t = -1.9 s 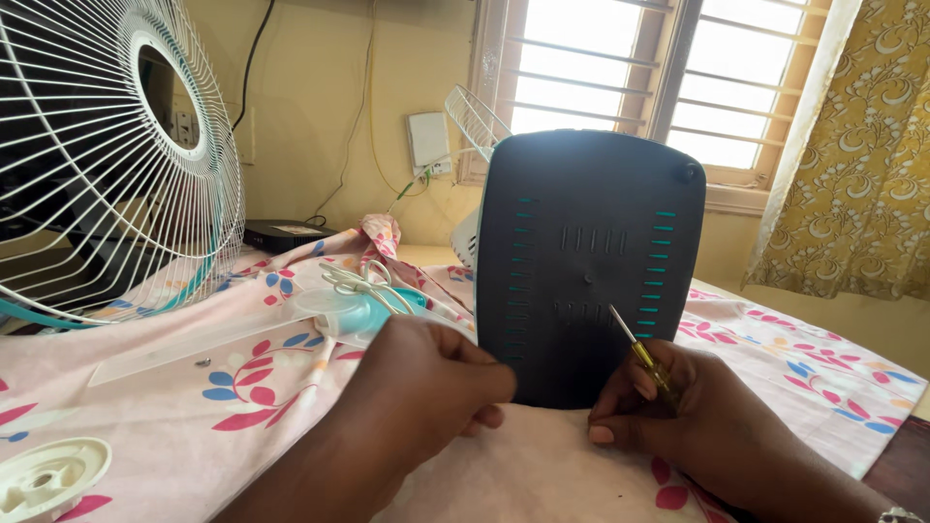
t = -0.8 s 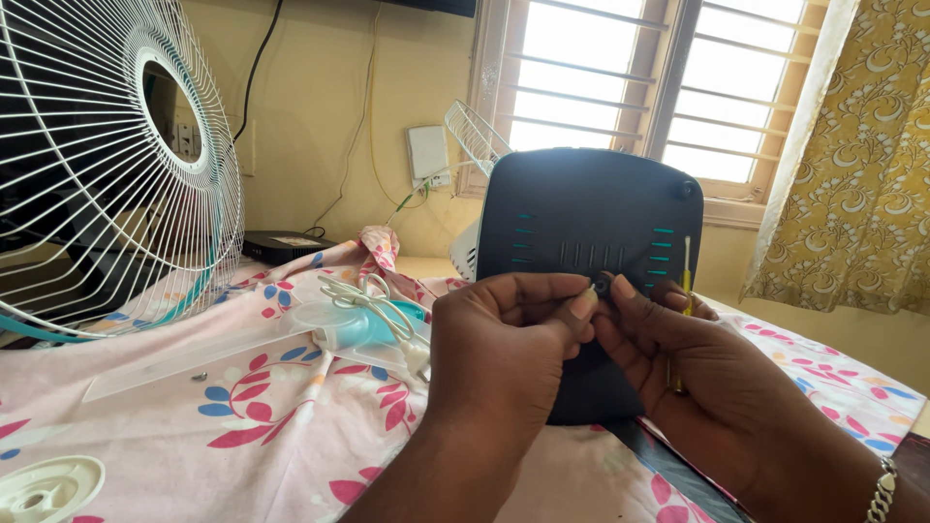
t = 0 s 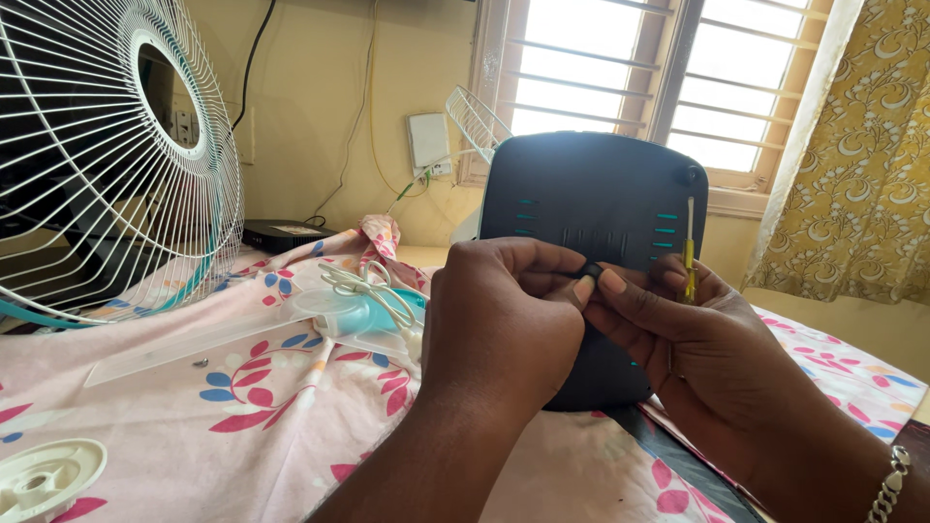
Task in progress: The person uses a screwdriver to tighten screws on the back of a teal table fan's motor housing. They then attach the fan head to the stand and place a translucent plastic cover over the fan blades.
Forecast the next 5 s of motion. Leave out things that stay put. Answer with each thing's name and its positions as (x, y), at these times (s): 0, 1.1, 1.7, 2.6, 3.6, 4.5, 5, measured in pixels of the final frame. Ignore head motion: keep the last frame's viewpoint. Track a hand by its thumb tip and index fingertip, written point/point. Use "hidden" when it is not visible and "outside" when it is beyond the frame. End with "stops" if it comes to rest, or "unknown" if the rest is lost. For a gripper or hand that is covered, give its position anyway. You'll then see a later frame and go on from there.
yellow-handled screwdriver: (689, 279) (675, 288) (692, 247) (666, 135) (673, 119) (670, 116) (661, 91)
small black rubber foot: (591, 272) (588, 279) (601, 280) (564, 171) (564, 165) (567, 145) (563, 141)
small metal screw: hidden (590, 278) (600, 280) (570, 164) (567, 159) (570, 141) (564, 137)
left hand: (590, 283)/(574, 277) (582, 288)/(583, 275) (597, 288)/(592, 281) (504, 167)/(496, 151) (539, 307)/(507, 129) (536, 300)/(512, 135) (538, 305)/(515, 133)
right hand: (627, 277)/(634, 275) (617, 288)/(633, 279) (614, 298)/(666, 284) (570, 177)/(603, 159) (572, 178)/(621, 159) (572, 161)/(625, 136) (567, 149)/(608, 121)

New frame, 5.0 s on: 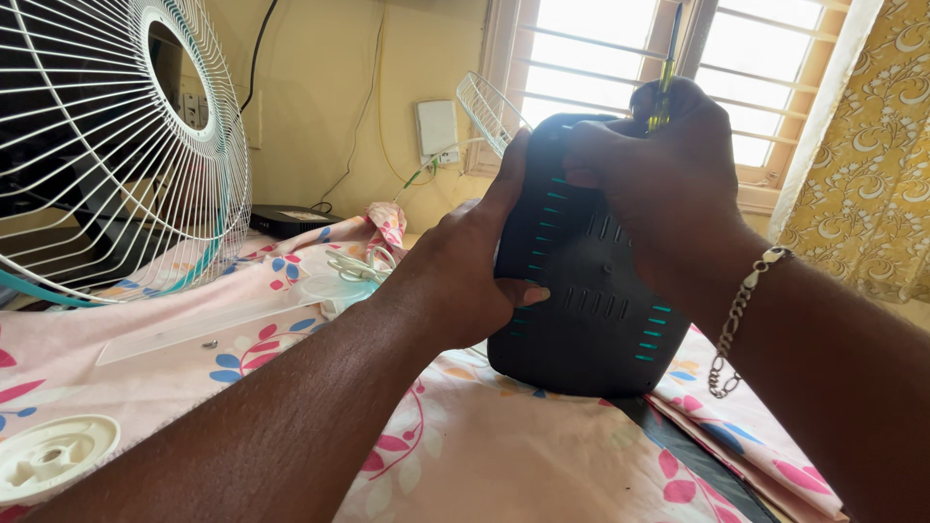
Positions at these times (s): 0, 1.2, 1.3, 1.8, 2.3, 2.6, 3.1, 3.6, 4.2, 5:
yellow-handled screwdriver: (666, 80) (689, 140) (695, 125) (685, 95) (687, 98) (670, 74) (660, 61) (644, 70) (668, 73) (651, 113)
small black rubber foot: (565, 131) (570, 180) (573, 175) (573, 136) (573, 136) (563, 133) hidden hidden hidden hidden
left hand: (536, 296)/(517, 122) (569, 175)/(568, 174) (574, 174)/(571, 176) (548, 173)/(529, 105) (552, 173)/(542, 118) (553, 171)/(537, 107) (554, 181)/(531, 120) (551, 181)/(530, 119) (547, 169)/(531, 117) (527, 136)/(521, 141)
right hand: (569, 139)/(612, 111) (583, 200)/(641, 176) (585, 195)/(642, 160) (581, 149)/(634, 122) (583, 140)/(640, 122) (568, 137)/(623, 108) (570, 142)/(624, 119) (574, 132)/(627, 113) (559, 143)/(619, 112) (591, 128)/(582, 135)

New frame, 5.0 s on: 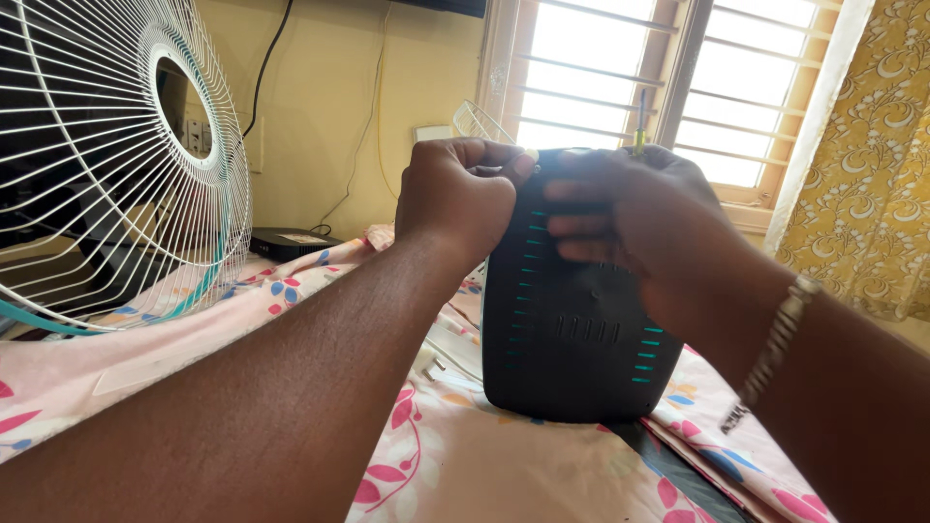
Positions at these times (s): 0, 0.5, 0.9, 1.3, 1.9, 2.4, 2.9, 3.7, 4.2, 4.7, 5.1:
yellow-handled screwdriver: (639, 148) (574, 254) (587, 239) (587, 238) (594, 233) (600, 227) (596, 197) (599, 219) (595, 234) (568, 205) (587, 220)
right hand: (583, 163)/(574, 168) (563, 231)/(564, 246) (574, 206)/(572, 235) (580, 206)/(573, 236) (576, 206)/(573, 216) (582, 210)/(586, 213) (597, 183)/(600, 208) (582, 194)/(573, 188) (554, 200)/(563, 209) (558, 210)/(574, 216) (565, 193)/(556, 202)

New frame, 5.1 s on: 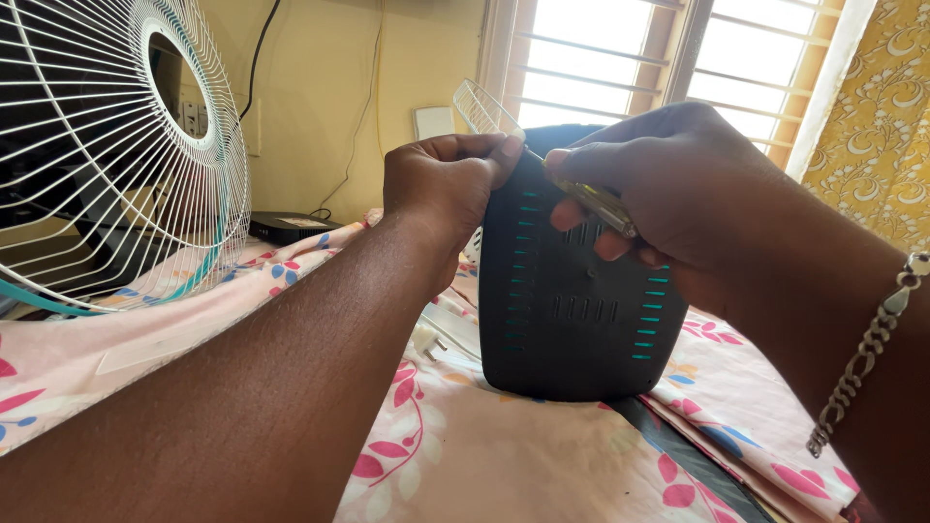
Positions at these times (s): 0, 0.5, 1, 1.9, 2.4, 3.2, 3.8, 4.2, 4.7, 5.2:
yellow-handled screwdriver: (587, 195) (587, 175) (575, 197) (571, 171) (566, 178) (602, 184) (584, 181) (573, 164) (583, 179) (588, 187)
right hand: (564, 166)/(556, 176) (580, 163)/(561, 154) (579, 196)/(565, 186) (571, 168)/(568, 166) (567, 153)/(550, 164) (597, 164)/(575, 170) (585, 161)/(550, 162) (590, 166)/(580, 197) (579, 160)/(545, 179) (590, 156)/(559, 155)

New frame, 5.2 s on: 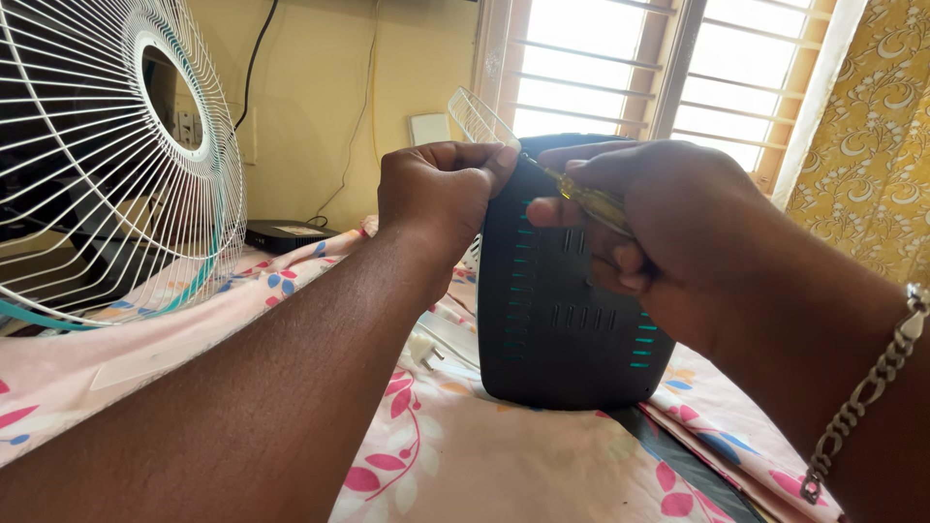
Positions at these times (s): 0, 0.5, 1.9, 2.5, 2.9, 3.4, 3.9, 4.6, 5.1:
yellow-handled screwdriver: (584, 198) (558, 175) (571, 175) (570, 167) (568, 160) (553, 155) (579, 197) (565, 209) (554, 218)
left hand: (512, 157)/(508, 162) (510, 157)/(506, 162) (517, 159)/(512, 169) (523, 160)/(515, 169) (520, 155)/(514, 165) (521, 154)/(510, 163) (516, 159)/(508, 166) (507, 159)/(475, 225) (531, 197)/(506, 247)
right hand: (585, 168)/(554, 167) (540, 178)/(539, 177) (588, 186)/(598, 199) (590, 170)/(600, 171) (586, 168)/(588, 168) (570, 136)/(580, 145) (559, 178)/(555, 172) (524, 168)/(508, 164) (519, 187)/(487, 216)

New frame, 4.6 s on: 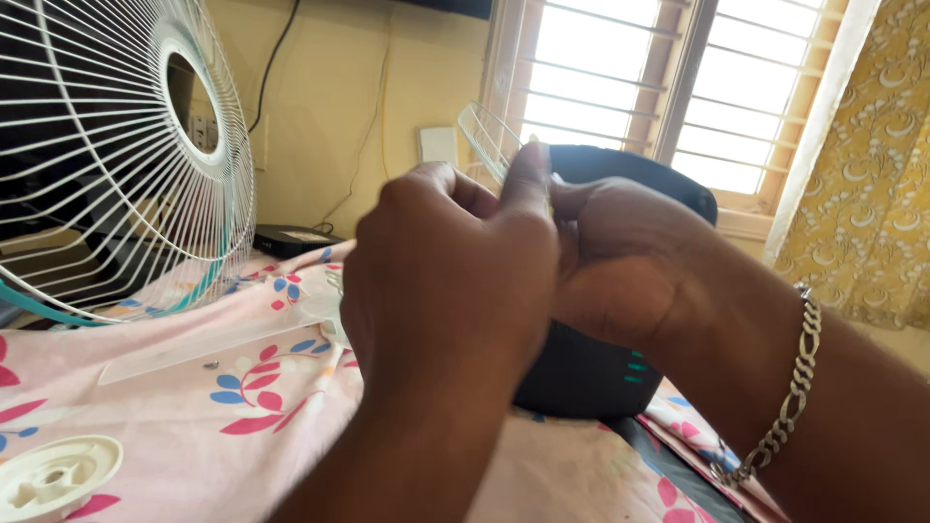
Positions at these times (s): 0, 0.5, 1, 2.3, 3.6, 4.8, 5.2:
yellow-handled screwdriver: (576, 218) (565, 227) (559, 223) (581, 234) (727, 276) (653, 209) (661, 205)
teal table fan body with black base: (596, 285) (596, 285) (596, 285) (596, 285) (625, 285) stops
left hand: (522, 169)/(488, 232) (544, 206)/(518, 254) (575, 197)/(545, 240) (526, 175)/(489, 159) (582, 266)/(545, 156) (559, 163)/(577, 134) (559, 166)/(580, 137)
right hand: (535, 177)/(520, 172) (530, 196)/(498, 223) (571, 181)/(548, 204) (591, 207)/(562, 203) (682, 276)/(678, 248) (651, 227)/(660, 202) (653, 213)/(659, 201)

